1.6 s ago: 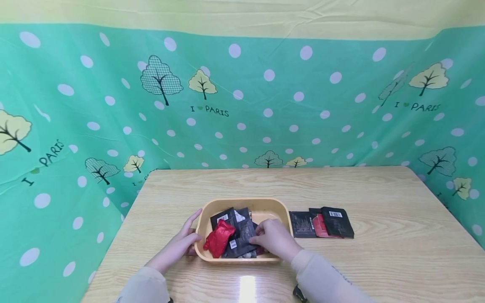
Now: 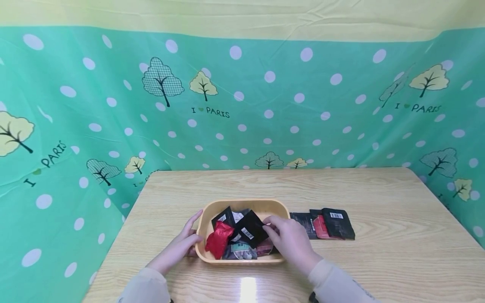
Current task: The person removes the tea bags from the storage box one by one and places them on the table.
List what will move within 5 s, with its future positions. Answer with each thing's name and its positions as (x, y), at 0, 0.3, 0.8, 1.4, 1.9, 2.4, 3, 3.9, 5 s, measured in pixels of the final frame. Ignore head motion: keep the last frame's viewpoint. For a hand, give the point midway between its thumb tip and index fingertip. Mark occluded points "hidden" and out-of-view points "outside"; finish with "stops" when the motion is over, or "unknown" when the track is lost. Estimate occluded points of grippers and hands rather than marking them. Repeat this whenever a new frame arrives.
black tea bag with barcode: (252, 229) (258, 223) (273, 215) (307, 200) (338, 201) (355, 214) (355, 223) stops
right hand: (261, 229) (269, 223) (287, 215) (323, 204) (353, 206) (372, 219) (370, 229) (375, 228) (339, 208)

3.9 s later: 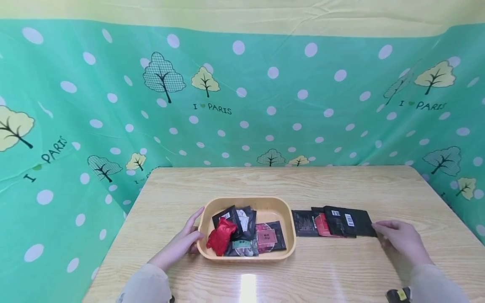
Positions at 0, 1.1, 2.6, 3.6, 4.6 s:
right hand: (377, 226) (341, 206) (263, 228) (249, 231) (246, 228)

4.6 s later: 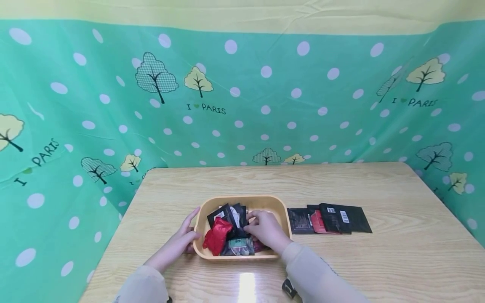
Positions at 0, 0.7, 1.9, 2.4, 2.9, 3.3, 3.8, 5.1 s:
white and black tea bag: (237, 219) (237, 216) (255, 204) (277, 201) (298, 200) (310, 206) (309, 228) (308, 246)
right hand: (242, 227) (245, 221) (269, 210) (292, 209) (314, 209) (326, 214) (326, 234) (324, 256)

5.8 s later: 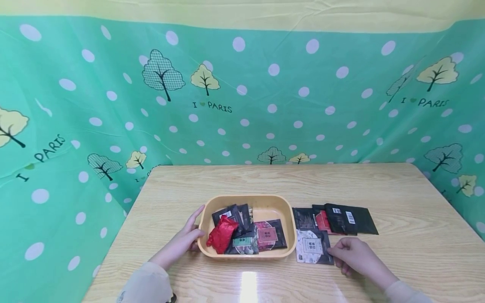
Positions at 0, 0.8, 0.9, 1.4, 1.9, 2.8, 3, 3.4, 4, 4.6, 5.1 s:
white and black tea bag: (314, 247) (317, 237) stops
right hand: (330, 257) (316, 242) (313, 239) (296, 231) (280, 226) (261, 231) (260, 233) (261, 235) (262, 232) (263, 236) (265, 238)

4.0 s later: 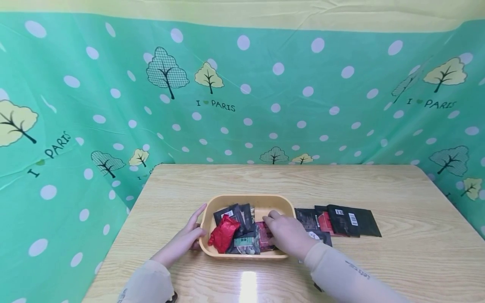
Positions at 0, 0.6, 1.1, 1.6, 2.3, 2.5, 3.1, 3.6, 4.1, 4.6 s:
pink and black tea bag: (266, 237) (266, 237) (265, 236) (266, 234) (268, 231) (269, 228) (270, 223) (270, 219) (272, 213) (288, 211)
right hand: (264, 232) (265, 236) (267, 238) (268, 234) (270, 227) (271, 225) (272, 222) (274, 217) (280, 213) (298, 211)

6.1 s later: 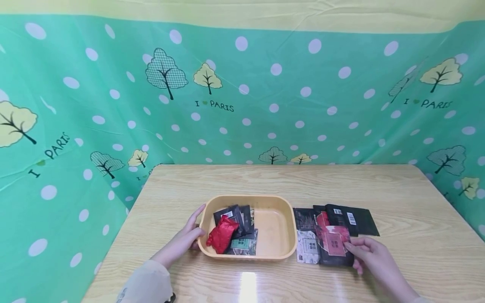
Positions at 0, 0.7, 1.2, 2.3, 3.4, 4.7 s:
right hand: (346, 247) (350, 250) (351, 250) (352, 244) (305, 232) (264, 236)

